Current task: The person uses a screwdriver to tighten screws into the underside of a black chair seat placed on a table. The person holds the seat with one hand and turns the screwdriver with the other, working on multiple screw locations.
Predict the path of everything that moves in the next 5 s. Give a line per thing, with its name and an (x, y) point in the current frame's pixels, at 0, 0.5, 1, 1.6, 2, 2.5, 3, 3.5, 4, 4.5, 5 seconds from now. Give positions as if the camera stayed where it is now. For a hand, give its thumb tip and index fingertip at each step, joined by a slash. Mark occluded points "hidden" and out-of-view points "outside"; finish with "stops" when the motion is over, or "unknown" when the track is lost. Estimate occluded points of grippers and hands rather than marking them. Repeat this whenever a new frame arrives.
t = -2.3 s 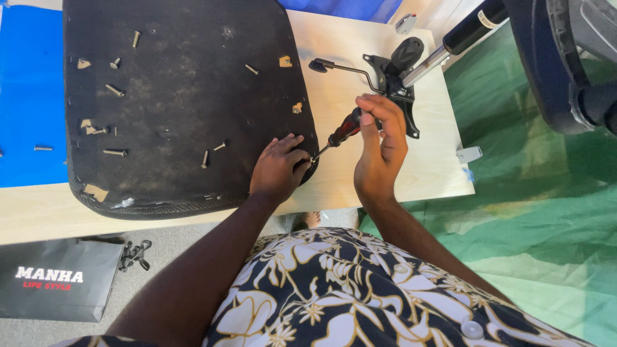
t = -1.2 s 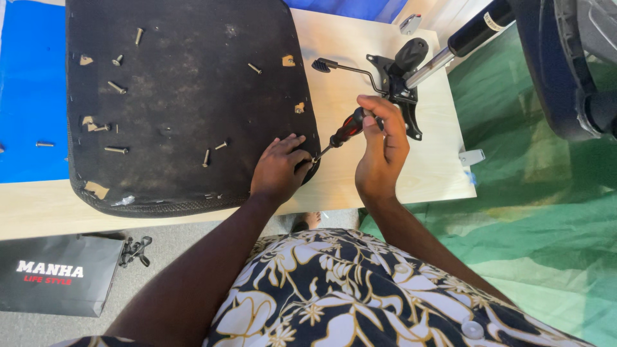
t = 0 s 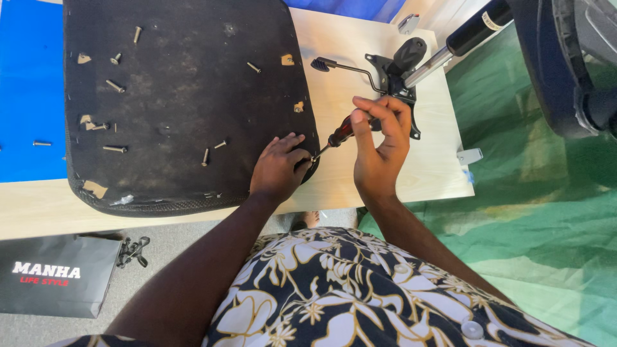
right hand: (359, 114)/(357, 102) (362, 115)/(361, 100) (366, 114)/(363, 98) (369, 114)/(364, 97) (367, 113)/(369, 91) (349, 117)/(353, 104) (359, 115)/(363, 94) (349, 115)/(350, 103) (366, 112)/(362, 91) (363, 113)/(363, 90) (367, 117)/(358, 100)

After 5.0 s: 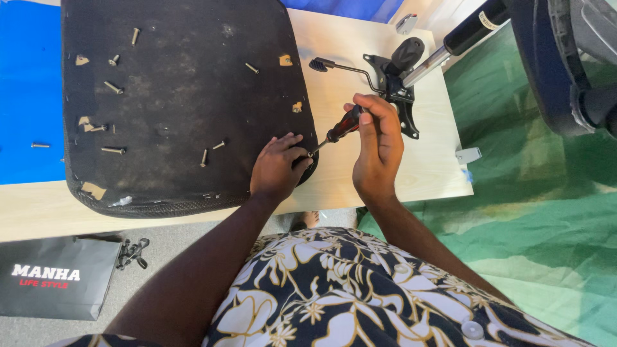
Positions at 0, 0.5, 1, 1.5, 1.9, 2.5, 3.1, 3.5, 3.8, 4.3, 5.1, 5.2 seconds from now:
red and black screwdriver: (342, 127) (352, 118) (341, 125) (351, 105) (344, 92) (339, 89) (347, 85) (349, 88) (346, 90) (346, 91) (345, 84) (340, 87)
silver screw: (310, 155) (301, 143) hidden hidden hidden hidden hidden hidden hidden hidden hidden hidden
silver screw: (297, 108) (297, 108) (297, 108) (297, 108) (297, 108) (313, 100) (343, 101) (358, 104) (359, 102) (365, 103) (371, 102) (372, 100)
left hand: (309, 162)/(305, 157) (301, 150)/(295, 148) (293, 150)/(291, 145) (290, 146)/(280, 126) (326, 149)/(303, 108) (326, 153)/(304, 113) (329, 151)/(308, 112) stops
right hand: (367, 117)/(358, 100) (386, 106)/(386, 88) (366, 112)/(366, 96) (354, 102)/(377, 71) (347, 90)/(368, 58) (355, 70)/(354, 53) (364, 62)/(360, 60) (362, 49)/(363, 75) (353, 56)/(360, 80) (351, 59)/(362, 80) (345, 51)/(346, 56) (345, 56)/(338, 73)

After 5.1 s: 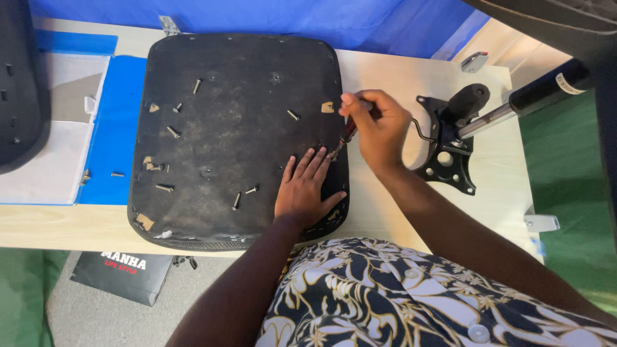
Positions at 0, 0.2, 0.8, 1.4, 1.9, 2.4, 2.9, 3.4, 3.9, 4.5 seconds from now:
right hand: (347, 98)/(350, 102) (346, 103)/(341, 119) (344, 98)/(350, 118) (350, 105)/(346, 116) (340, 122)/(357, 129) (344, 129)/(352, 130) (352, 149)/(349, 144) (339, 126)/(362, 116) (349, 135)/(356, 129) (360, 151)/(349, 141)

